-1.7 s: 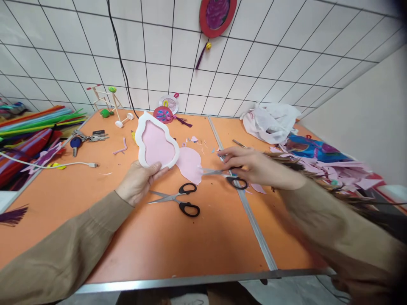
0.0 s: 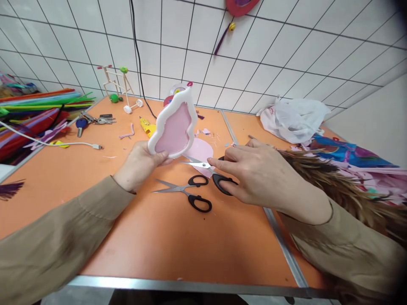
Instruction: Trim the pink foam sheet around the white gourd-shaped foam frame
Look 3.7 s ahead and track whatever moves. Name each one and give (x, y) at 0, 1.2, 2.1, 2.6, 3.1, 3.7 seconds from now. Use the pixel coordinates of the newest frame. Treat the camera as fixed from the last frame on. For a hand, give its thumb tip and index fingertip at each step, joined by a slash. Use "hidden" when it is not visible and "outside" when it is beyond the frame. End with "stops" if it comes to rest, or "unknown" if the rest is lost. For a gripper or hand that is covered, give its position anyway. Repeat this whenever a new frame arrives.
white gourd-shaped foam frame with pink sheet: (174, 127) (193, 142) stops
black-handled scissors: (212, 169) (211, 176) (219, 176) stops
left hand: (175, 152)/(176, 147) (185, 165)/(183, 166) (186, 169)/(187, 163) stops
right hand: (223, 174)/(216, 168) (222, 180)/(218, 174) (232, 180)/(218, 179) unknown

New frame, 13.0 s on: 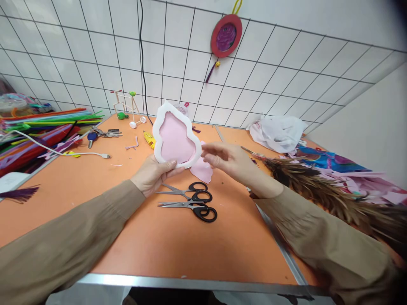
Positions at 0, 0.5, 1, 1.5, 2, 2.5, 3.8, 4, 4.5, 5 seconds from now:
white gourd-shaped foam frame with pink sheet: (176, 139) (182, 146) (187, 149) (192, 148) (193, 149) (194, 150) (187, 145) stops
left hand: (181, 161)/(182, 152) (187, 167)/(187, 159) (193, 172)/(193, 165) (184, 153)/(187, 152) (187, 155)/(187, 162) (191, 161)/(190, 164) (186, 158)/(181, 161) (184, 157)/(181, 161) (182, 154)/(183, 161) (187, 168)/(190, 167)
right hand: (201, 158)/(196, 159) (194, 123)/(197, 137) (196, 129)/(195, 134) (199, 128)/(198, 135) (198, 129)/(197, 135) (198, 128)/(196, 135) (196, 135)/(205, 146) (197, 143)/(201, 149) (201, 140)/(209, 151) (199, 141)/(206, 151)

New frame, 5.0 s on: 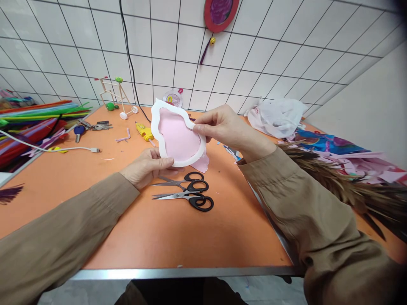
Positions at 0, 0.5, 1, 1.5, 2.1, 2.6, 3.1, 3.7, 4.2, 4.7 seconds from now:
white gourd-shaped foam frame with pink sheet: (177, 135) (175, 139) (175, 142) (175, 140) (180, 138) (183, 140) (184, 137) (182, 136) (179, 138) (163, 127)
left hand: (179, 158)/(183, 157) (181, 162)/(183, 162) (181, 162)/(184, 163) (183, 164)/(186, 160) (165, 127)/(186, 149) (179, 135)/(189, 153) (192, 159)/(195, 157) (191, 160)/(193, 159) (189, 157)/(187, 162) (175, 143)/(173, 147)
right hand: (191, 129)/(199, 139) (186, 132)/(198, 142) (187, 136)/(198, 144) (188, 132)/(206, 139) (191, 132)/(202, 139) (193, 138)/(199, 146) (197, 129)/(204, 140) (199, 127)/(209, 136) (196, 130)/(203, 139) (198, 155)/(193, 158)

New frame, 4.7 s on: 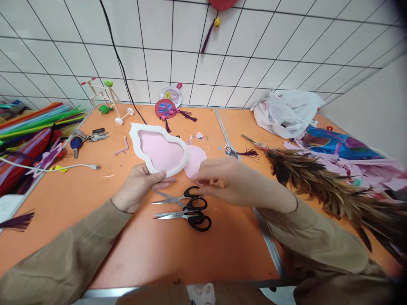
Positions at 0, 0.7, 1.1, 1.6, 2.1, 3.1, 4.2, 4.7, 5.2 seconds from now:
white gourd-shaped foam frame with pink sheet: (160, 151) (165, 128) (161, 122) (148, 111) (157, 113) (169, 123) (166, 122) (175, 133) (169, 127)
black-handled scissors: (186, 215) (185, 214) (208, 180) (201, 153) (199, 148) (195, 149) (198, 153) (196, 155) (196, 158)
left hand: (173, 172)/(171, 169) (180, 149)/(178, 148) (173, 145)/(170, 148) (160, 138)/(157, 138) (155, 140)/(153, 149) (152, 141)/(154, 150) (154, 142)/(154, 153) (158, 141)/(161, 151) (157, 145)/(154, 154)
right hand: (197, 186)/(192, 187) (198, 214)/(185, 211) (210, 183)/(194, 175) (211, 157)/(195, 147) (209, 148)/(202, 144) (206, 151)/(201, 149) (209, 157)/(201, 154) (208, 157)/(198, 153) (205, 162)/(199, 154)

